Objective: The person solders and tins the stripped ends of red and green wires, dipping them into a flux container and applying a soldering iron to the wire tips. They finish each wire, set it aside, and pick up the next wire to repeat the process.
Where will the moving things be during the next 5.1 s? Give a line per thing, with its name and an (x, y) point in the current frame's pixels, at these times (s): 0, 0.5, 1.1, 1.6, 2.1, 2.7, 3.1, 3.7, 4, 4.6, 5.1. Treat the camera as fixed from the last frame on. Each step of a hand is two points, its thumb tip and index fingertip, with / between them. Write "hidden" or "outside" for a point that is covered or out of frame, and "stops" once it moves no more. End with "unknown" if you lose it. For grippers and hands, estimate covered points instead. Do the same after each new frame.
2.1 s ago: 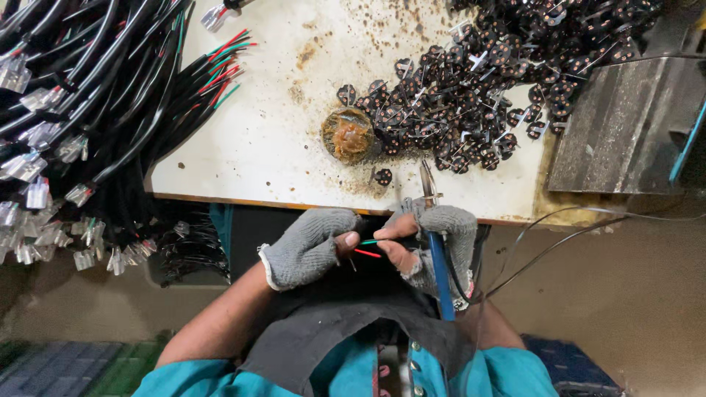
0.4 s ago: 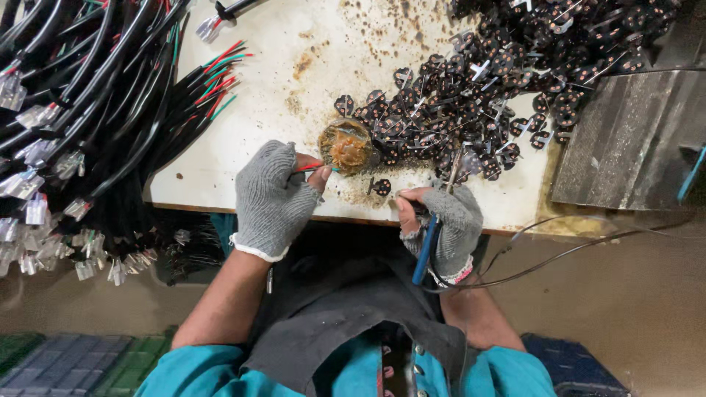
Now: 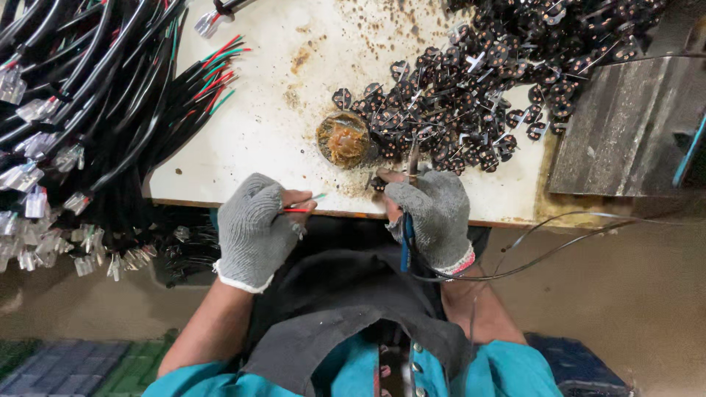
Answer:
blue-handled soldering iron: (408, 215) (423, 238) (415, 258) (407, 260) (409, 259) (406, 257) (407, 255) (422, 241) (417, 223) (449, 230) (419, 222)
cable with red and green wires: (296, 207) (341, 212) stops
small black round contact disc: (378, 183) (359, 206) (361, 207) (361, 206) (361, 206) (361, 205) (360, 206) (360, 206) (360, 206) (360, 206) (359, 195)
left hand: (312, 207)/(304, 197) (333, 225)/(344, 207) (340, 220)/(345, 207) (345, 223)/(346, 211) (348, 224)/(347, 208) stops
right hand: (390, 197)/(391, 194) (395, 256)/(402, 213) (391, 250)/(392, 240) (384, 242)/(397, 247) (391, 253)/(386, 243) (382, 242)/(398, 259) (382, 243)/(390, 245) (397, 230)/(405, 213) (389, 207)/(396, 196) (418, 207)/(422, 193) (366, 227)/(382, 197)

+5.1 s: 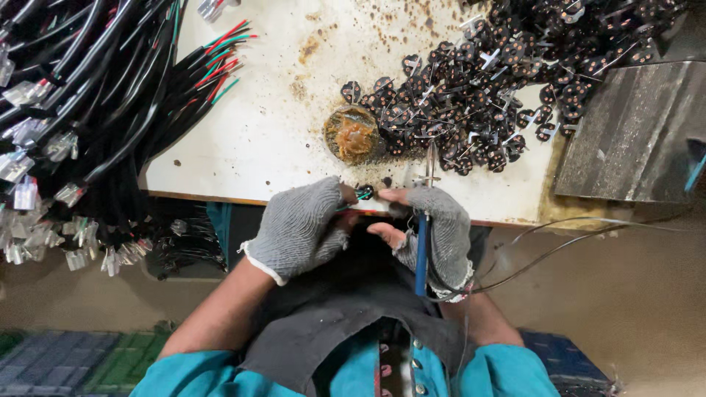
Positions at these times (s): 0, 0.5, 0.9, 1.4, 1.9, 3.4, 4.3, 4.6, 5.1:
blue-handled soldering iron: (425, 221) (426, 231) (433, 228) (447, 211) (437, 212) (399, 217) (398, 216) (412, 239) (402, 248)
cable with red and green wires: (351, 208) (359, 217) (361, 222) (288, 151) (302, 148) (345, 196) stops
small black round contact disc: (364, 192) (370, 188) (369, 185) (280, 95) (310, 102) (358, 189) stops
left hand: (354, 221)/(350, 200) (357, 226)/(352, 227) (363, 237)/(352, 231) (307, 155)/(293, 153) (323, 152)/(310, 151) (350, 212)/(343, 198) (352, 194)/(342, 188) stops
right hand: (369, 224)/(387, 194) (374, 221)/(383, 220) (382, 225)/(403, 211) (404, 188)/(412, 187) (393, 188)/(401, 185) (367, 205)/(370, 195) (371, 201)/(367, 184) (379, 242)/(390, 207) (385, 238)/(381, 225)

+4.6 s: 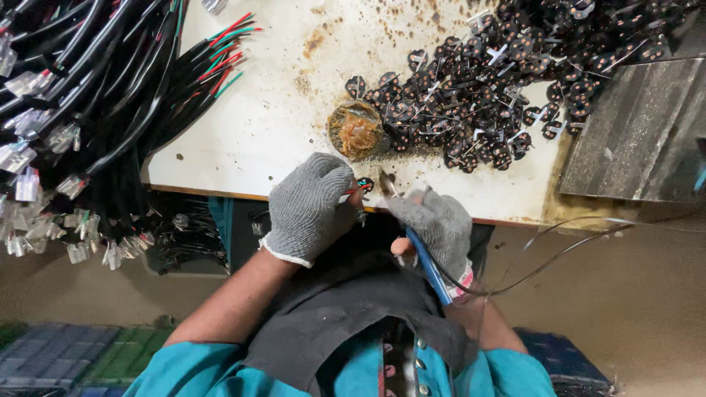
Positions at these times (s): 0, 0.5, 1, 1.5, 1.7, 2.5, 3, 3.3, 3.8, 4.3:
blue-handled soldering iron: (415, 237) (404, 246) (401, 246) (411, 244) (404, 246) (405, 247) (408, 246) (415, 245) (422, 231) (426, 200)
right hand: (382, 240)/(393, 204) (387, 236)/(383, 222) (387, 237)/(380, 223) (394, 235)/(392, 221) (386, 239)/(384, 225) (388, 235)/(385, 225) (390, 235)/(389, 224) (395, 235)/(398, 225) (398, 221)/(406, 206) (398, 193)/(416, 171)

